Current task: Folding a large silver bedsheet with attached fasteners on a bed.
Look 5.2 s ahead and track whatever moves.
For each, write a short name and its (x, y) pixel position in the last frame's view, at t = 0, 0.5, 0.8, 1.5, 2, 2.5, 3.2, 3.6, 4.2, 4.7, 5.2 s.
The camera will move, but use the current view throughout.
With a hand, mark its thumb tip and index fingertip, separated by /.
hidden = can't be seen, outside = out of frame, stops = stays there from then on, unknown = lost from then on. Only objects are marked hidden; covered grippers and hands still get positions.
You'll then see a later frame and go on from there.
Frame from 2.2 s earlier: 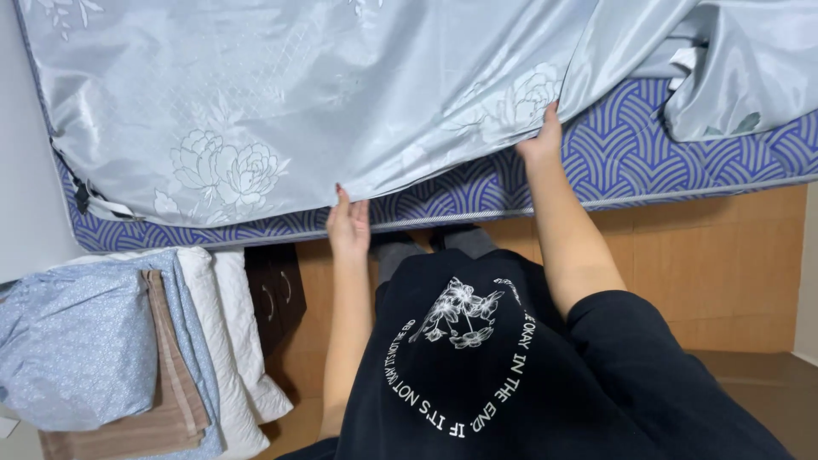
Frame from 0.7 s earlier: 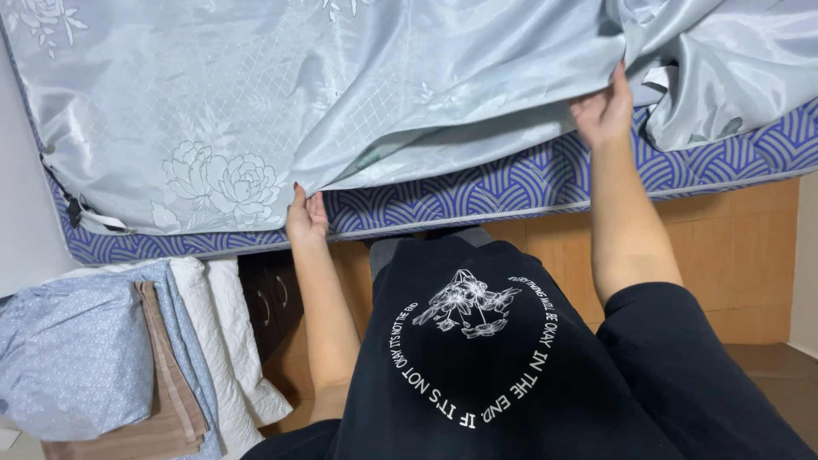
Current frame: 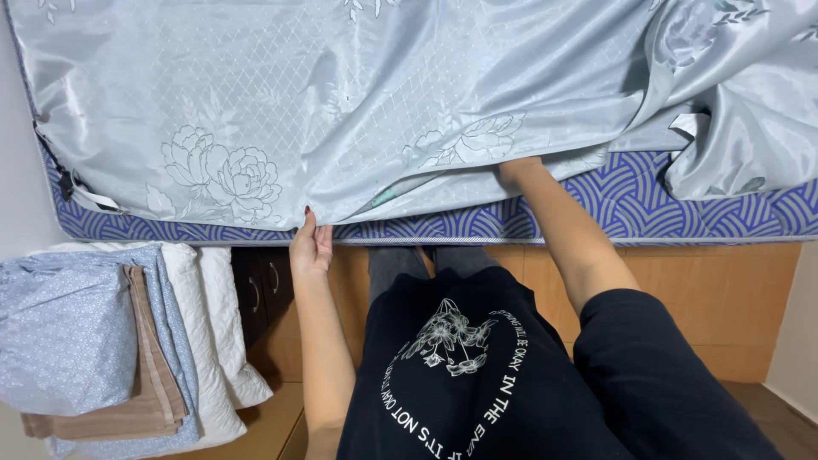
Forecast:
silver satin bedsheet with fasteners: (403, 96) (417, 108) (432, 117) (430, 117) (427, 120) (417, 117) outside outside (424, 25) (409, 47) (404, 61)
left hand: (309, 214)/(313, 209) (329, 219)/(334, 218) (332, 221)/(335, 221) (330, 214)/(334, 215) (328, 213)/(330, 211) (316, 209)/(321, 206) (231, 38)/(231, 39) (234, 100)/(243, 106) (287, 162)/(292, 159) (312, 167)/(328, 165) (470, 205)/(476, 211)
right hand: (495, 158)/(489, 127) (587, 200)/(594, 192) (662, 274)/(669, 266) (607, 158)/(611, 159) (611, 201)/(606, 204) (623, 202)/(618, 199) (807, 60)/(817, 63) outside (662, 201)/(659, 200) (649, 215)/(639, 209) (642, 233)/(633, 225)

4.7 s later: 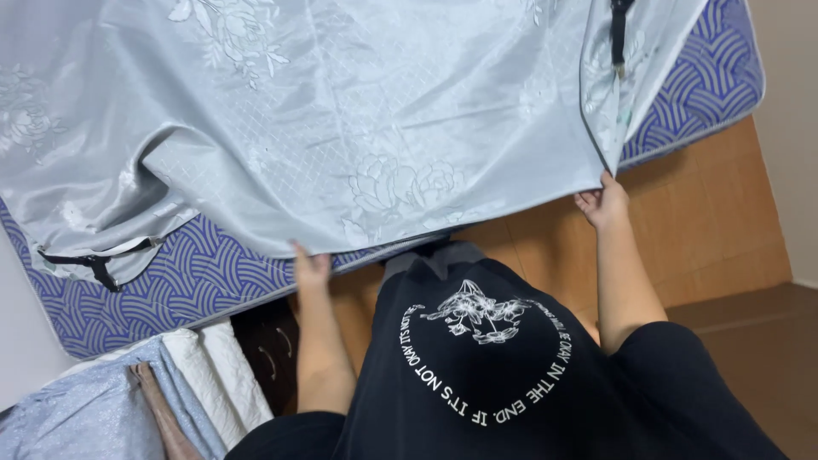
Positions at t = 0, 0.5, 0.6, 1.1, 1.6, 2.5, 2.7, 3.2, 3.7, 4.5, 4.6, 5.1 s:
silver satin bedsheet with fasteners: (339, 109) (338, 122) (343, 122) (410, 112) (465, 99) (452, 115) (465, 102) (476, 84) (477, 88) (469, 79) (476, 71) (483, 56)
left hand: (291, 240)/(306, 233) (445, 222)/(454, 225) (474, 217)/(483, 224) (567, 188)/(568, 184) (592, 174)/(596, 171) (566, 215)/(569, 214) (569, 219)/(571, 219) (575, 208)/(577, 207) (559, 217)/(561, 218) (557, 200)/(558, 197) (555, 199)/(555, 196) (549, 198)/(551, 197)
right hand: (607, 171)/(597, 170) (605, 189)/(595, 185) (604, 189)/(594, 186) (627, 152)/(612, 149) (754, 55)/(722, 48) (687, 141)/(717, 121) (622, 116)/(643, 92) (711, 56)/(688, 56) (762, 166)/(741, 161) (676, 163)/(652, 154) (702, 161)/(677, 149) (776, 117)/(766, 118)

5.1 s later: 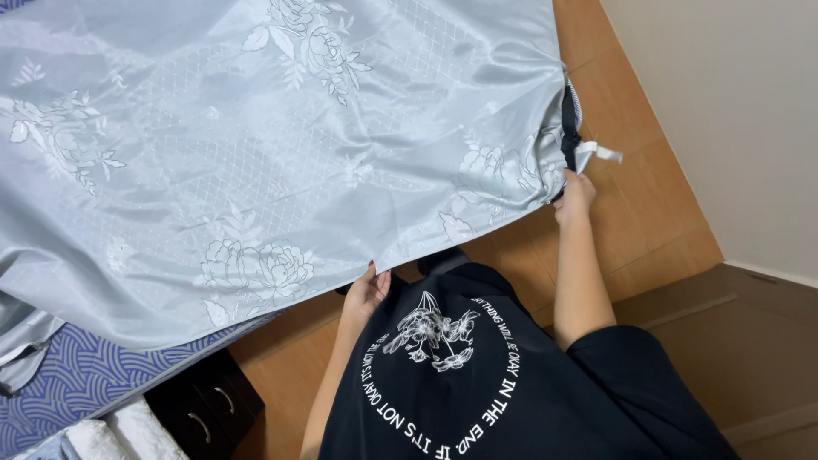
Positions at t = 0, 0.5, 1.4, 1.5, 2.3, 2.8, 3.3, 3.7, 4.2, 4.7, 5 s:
silver satin bedsheet with fasteners: (262, 153) (272, 152) (253, 160) (256, 161) (218, 131) (251, 158) (276, 173) (275, 174) (271, 152) (275, 106) (266, 72)
left hand: (372, 265)/(375, 263) (366, 248)/(376, 247) (315, 292)/(325, 292) (326, 297)/(334, 298) (165, 271)/(168, 258) (296, 308)/(300, 308) (255, 311)/(256, 320) (267, 340)/(268, 356) (181, 257)/(191, 270) (123, 40)/(139, 39) (295, 72)/(284, 75)
right hand: (564, 165)/(564, 162) (586, 152)/(571, 148) (562, 211)/(560, 213) (567, 220)/(562, 220) outside (602, 191)/(606, 183) (586, 234)/(585, 233) (573, 267)/(575, 266) (642, 215)/(641, 225) outside outside

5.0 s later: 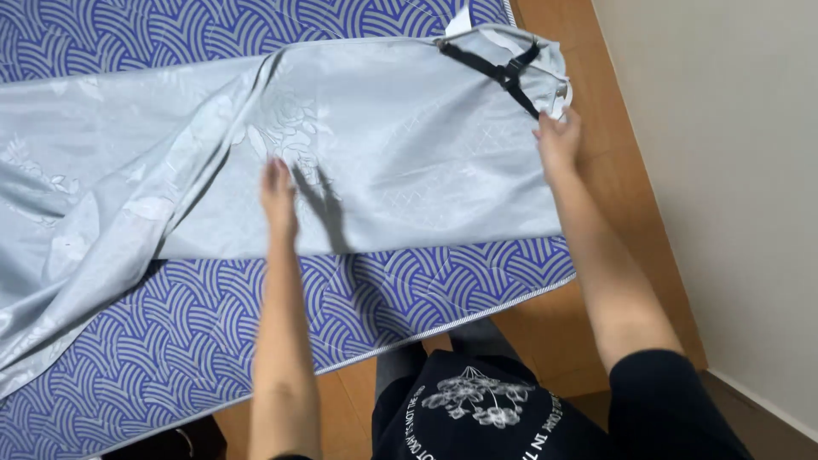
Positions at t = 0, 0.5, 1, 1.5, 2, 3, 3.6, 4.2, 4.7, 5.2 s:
silver satin bedsheet with fasteners: (249, 160) (262, 157) (261, 167) (275, 220) (271, 245) (189, 240) (185, 284) (242, 259) (208, 271) (244, 267)
left hand: (280, 165)/(271, 159) (324, 236)/(328, 246) (325, 247)/(324, 258) (366, 295)/(367, 299) (370, 313)/(372, 315) (143, 317)/(161, 305) (16, 394)/(34, 368) (44, 247)/(17, 269) (217, 243)/(211, 199) (222, 246)/(202, 210)
right hand: (542, 112)/(563, 107) (533, 198)/(552, 195) (561, 238)/(561, 245) (591, 317)/(590, 320) (602, 303)/(638, 304) (342, 314)/(344, 307) (381, 367)/(385, 367) (369, 276)/(381, 251) (368, 240)/(370, 220) (416, 197)/(425, 185)

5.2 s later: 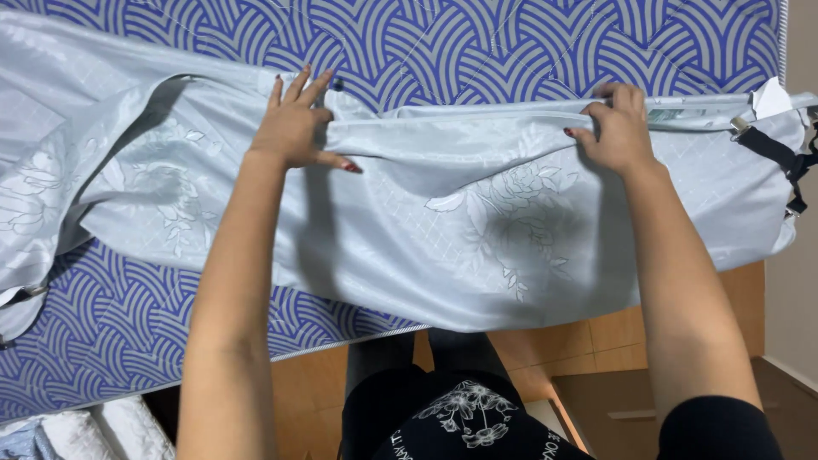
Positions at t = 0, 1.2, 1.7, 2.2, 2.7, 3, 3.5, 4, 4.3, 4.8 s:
silver satin bedsheet with fasteners: (358, 198) (363, 168) (325, 166) (269, 175) (286, 231) (278, 232) (264, 243) (136, 278) (131, 270) (106, 286)
left hand: (349, 168)/(328, 120) (341, 163)/(304, 134) (241, 244)/(223, 262) (216, 256)/(218, 247) (222, 329)/(242, 315) (150, 306)/(177, 287) (134, 310)/(161, 301) outside/(31, 324) outside/(29, 327) outside
right hand: (572, 135)/(585, 122) (561, 186)/(592, 155) (383, 301)/(378, 299) (400, 288)/(396, 276) (436, 321)/(437, 313) (459, 315)/(457, 309) (378, 312)/(429, 331) (88, 355)/(53, 325) (84, 328)/(43, 306) (77, 364)/(44, 348)

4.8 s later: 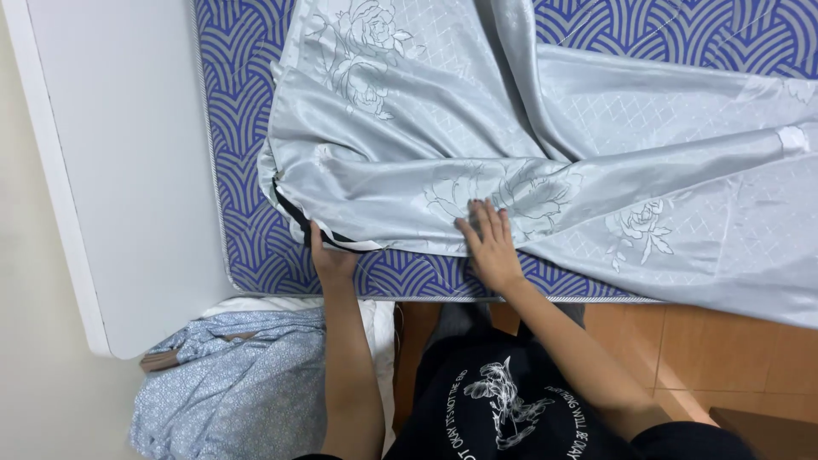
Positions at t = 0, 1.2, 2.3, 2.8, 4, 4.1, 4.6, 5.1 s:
silver satin bedsheet with fasteners: (556, 172) (531, 192) (550, 170) (520, 166) (577, 176) (580, 176) (584, 176) (589, 170)
left hand: (317, 223)/(332, 207) (273, 358)/(261, 367) (288, 133)/(250, 142) (320, 217)/(314, 219) (468, 116)/(470, 68) (469, 117)/(466, 66) (488, 105)/(488, 77) (489, 95)/(491, 56)
right hand: (475, 247)/(457, 221) (491, 322)/(469, 306) (572, 131)/(595, 105) (624, 275)/(614, 290) (706, 130)/(731, 90) (707, 140)/(731, 98) (755, 146)/(757, 140) (782, 83)/(791, 79)

